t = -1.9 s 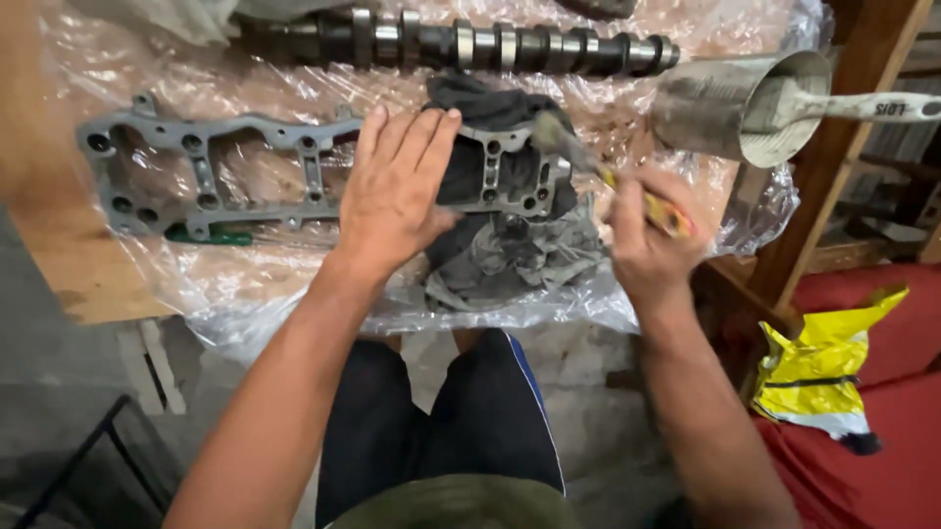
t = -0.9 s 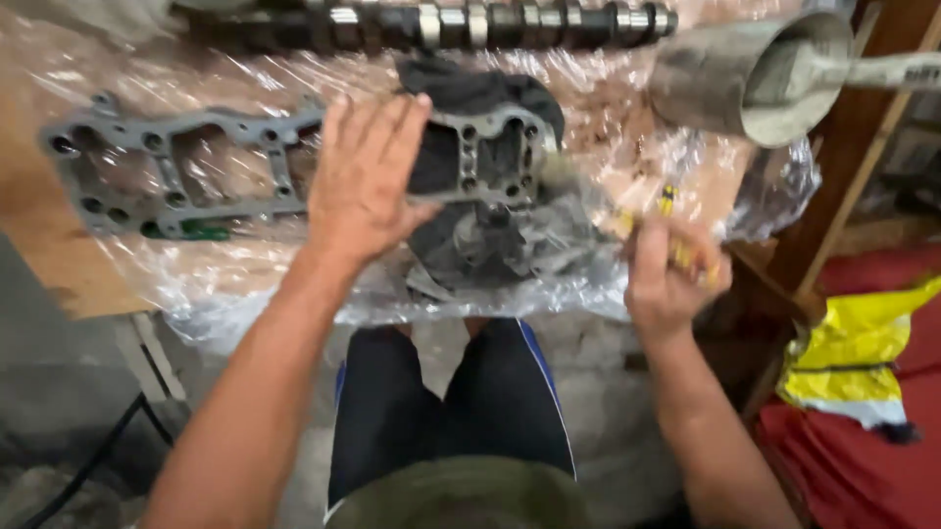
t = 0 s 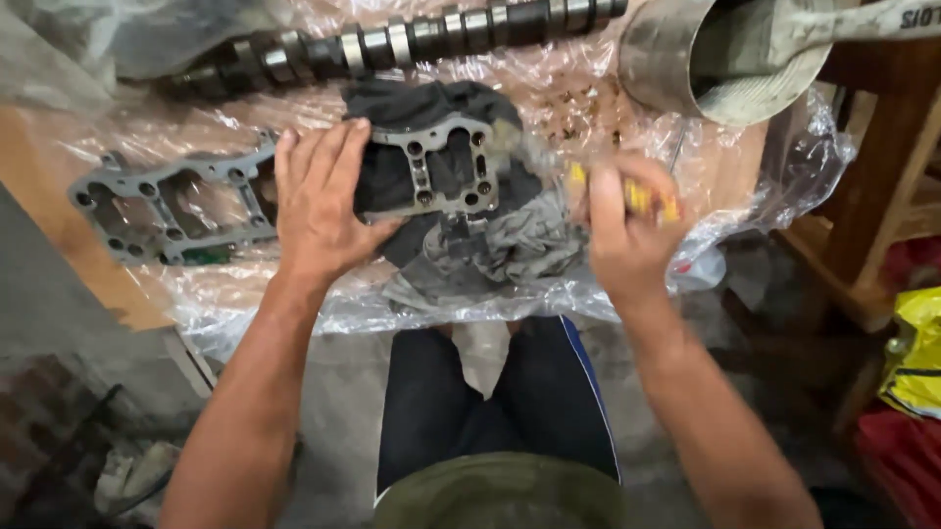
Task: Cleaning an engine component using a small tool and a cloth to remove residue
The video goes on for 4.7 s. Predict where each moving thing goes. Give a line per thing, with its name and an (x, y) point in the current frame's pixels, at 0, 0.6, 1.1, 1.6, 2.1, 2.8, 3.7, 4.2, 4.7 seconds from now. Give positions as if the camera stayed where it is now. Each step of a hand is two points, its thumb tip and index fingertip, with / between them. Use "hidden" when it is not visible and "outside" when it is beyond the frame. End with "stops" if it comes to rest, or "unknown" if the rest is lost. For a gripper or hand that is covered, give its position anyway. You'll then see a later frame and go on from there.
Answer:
yellow-handled paintbrush: (581, 173) (564, 259) (545, 259) (487, 249) (489, 219) (491, 224) (502, 264) (459, 224) (438, 250)
right hand: (595, 164)/(586, 171) (575, 266)/(571, 261) (557, 258)/(550, 258) (483, 246)/(486, 246) (489, 207)/(491, 216) (493, 221)/(495, 218) (503, 287)/(498, 262) (448, 205)/(459, 214) (427, 242)/(448, 265)

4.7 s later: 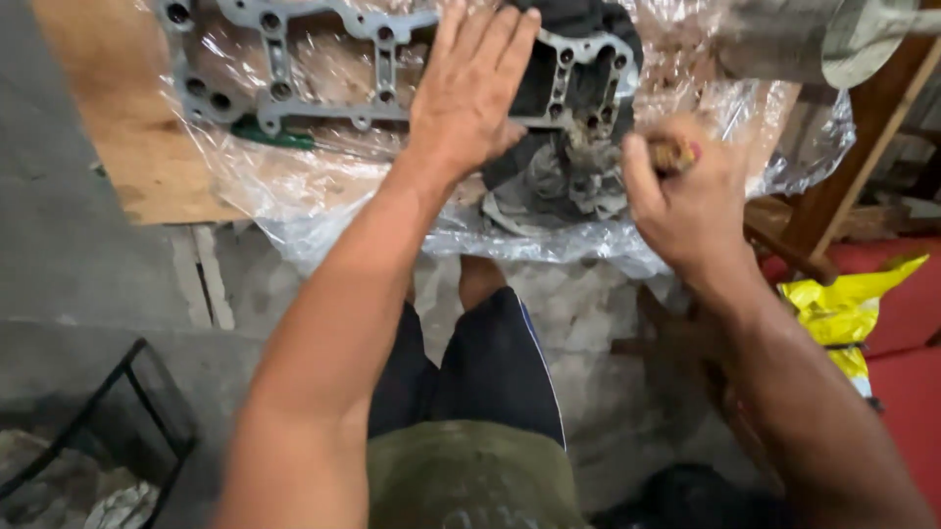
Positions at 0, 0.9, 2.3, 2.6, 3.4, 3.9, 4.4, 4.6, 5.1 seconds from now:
yellow-handled paintbrush: (632, 148) (628, 156) (611, 151) (658, 141) (648, 132) (627, 136) (669, 108) (645, 83) (667, 130)
right hand: (629, 137)/(634, 165) (622, 147)/(626, 155) (608, 151)/(603, 152) (678, 133)/(670, 141) (648, 116)/(643, 121) (617, 131)/(618, 136) (681, 92)/(666, 114) (642, 75)/(640, 83) (649, 111)/(640, 116)

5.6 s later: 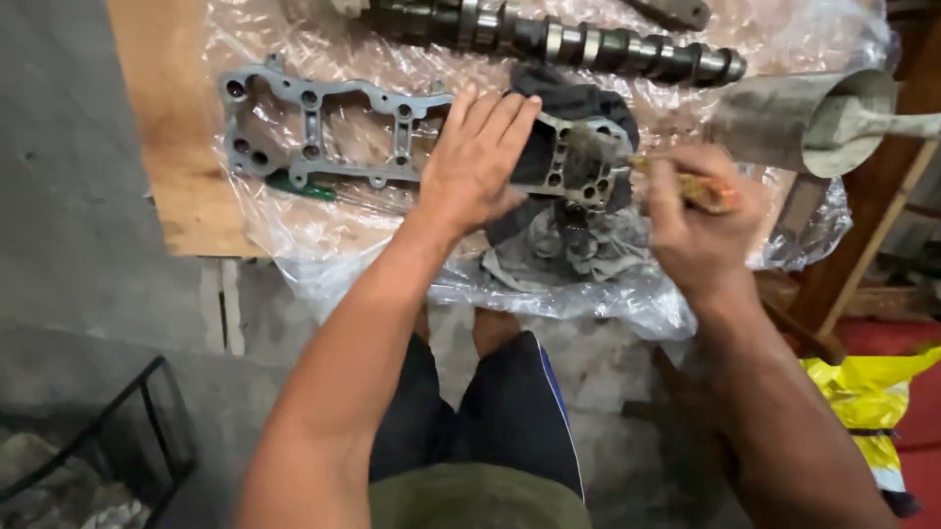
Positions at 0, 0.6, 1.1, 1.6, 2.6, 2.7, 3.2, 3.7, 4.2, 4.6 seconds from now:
yellow-handled paintbrush: (647, 169) (621, 155) (797, 239) (693, 300) (697, 288) (713, 301) (742, 271) (683, 270) (919, 257) (868, 152)
left hand: (523, 197)/(534, 98) (524, 199)/(533, 97) (511, 198)/(533, 101) (518, 191)/(534, 98) (553, 296)/(552, 246) (553, 297)/(554, 245) (551, 293)/(555, 243) (550, 290)/(547, 244) (552, 293)/(550, 248) (591, 309)/(585, 298)
right hand: (659, 160)/(647, 164) (620, 147)/(615, 157) (909, 274)/(868, 251) (738, 298)/(737, 294) (726, 288)/(719, 282) (757, 304)/(743, 303) (782, 272)/(783, 272) (703, 273)/(704, 264) outside (668, 292)/(682, 264)

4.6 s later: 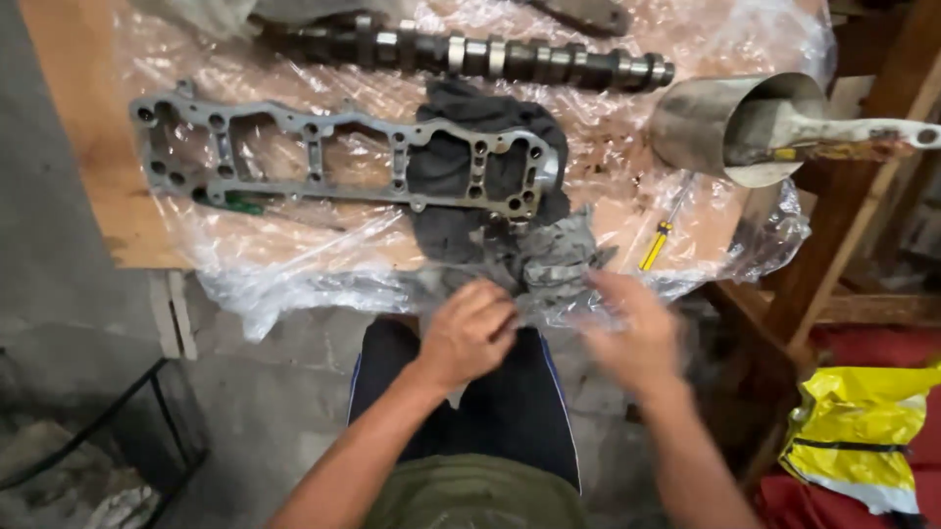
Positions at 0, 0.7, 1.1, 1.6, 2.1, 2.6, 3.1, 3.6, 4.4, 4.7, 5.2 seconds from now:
gray rag: (537, 264) (577, 175) (534, 173) (464, 130) (453, 140) (539, 184) (506, 151) (550, 185) (544, 170) (558, 175) (542, 168)
left hand: (523, 321)/(518, 309) (430, 222)/(418, 129) (396, 208)/(368, 99) (385, 209)/(345, 100) (385, 214)/(337, 103) (388, 209)/(351, 102) (433, 224)/(418, 114) (429, 226)/(421, 117) stops
right hand: (604, 303)/(613, 275) (485, 137)/(477, 133) (560, 149)/(547, 124) (387, 127)/(386, 121) (382, 132)/(383, 121) (568, 145)/(562, 132) (476, 139)/(457, 124) (564, 154)/(553, 149) (518, 138)/(517, 131) (550, 155)/(562, 141) (493, 136)/(513, 122)

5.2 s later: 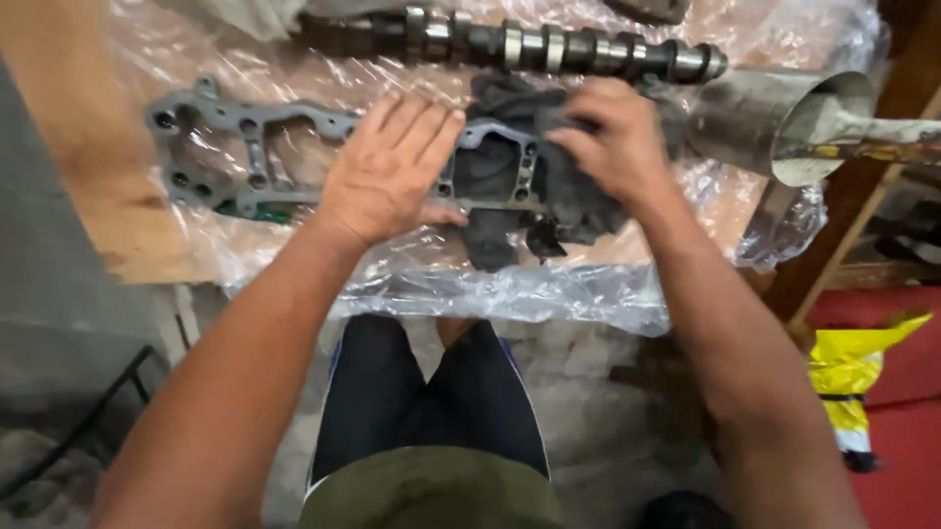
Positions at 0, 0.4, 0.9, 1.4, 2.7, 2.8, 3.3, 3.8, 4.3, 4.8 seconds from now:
gray rag: (600, 173) (604, 171) (607, 162) (615, 189) (599, 167) (607, 162) (607, 171) (604, 175) (634, 158) (597, 162)
right hand: (542, 136)/(560, 119) (538, 146)/(551, 130) (521, 135)/(541, 118) (610, 158)/(619, 156) (548, 137)/(558, 126) (522, 137)/(543, 124) (566, 139)/(578, 129) (564, 146)/(572, 127) (549, 162)/(550, 151) (558, 146)/(559, 122)

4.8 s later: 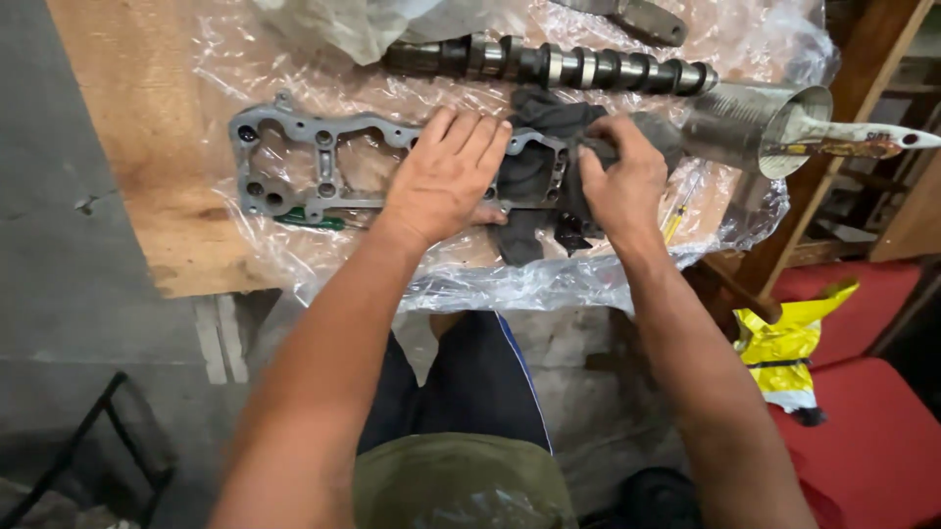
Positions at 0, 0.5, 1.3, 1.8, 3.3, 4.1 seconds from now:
gray rag: (617, 165) (625, 158) (592, 173) (574, 176) (588, 179) (586, 181)
right hand: (581, 152)/(585, 132) (567, 158)/(564, 154) (572, 155)/(555, 148) (543, 168)/(553, 156) (565, 159)/(581, 158) (551, 151)/(584, 154)

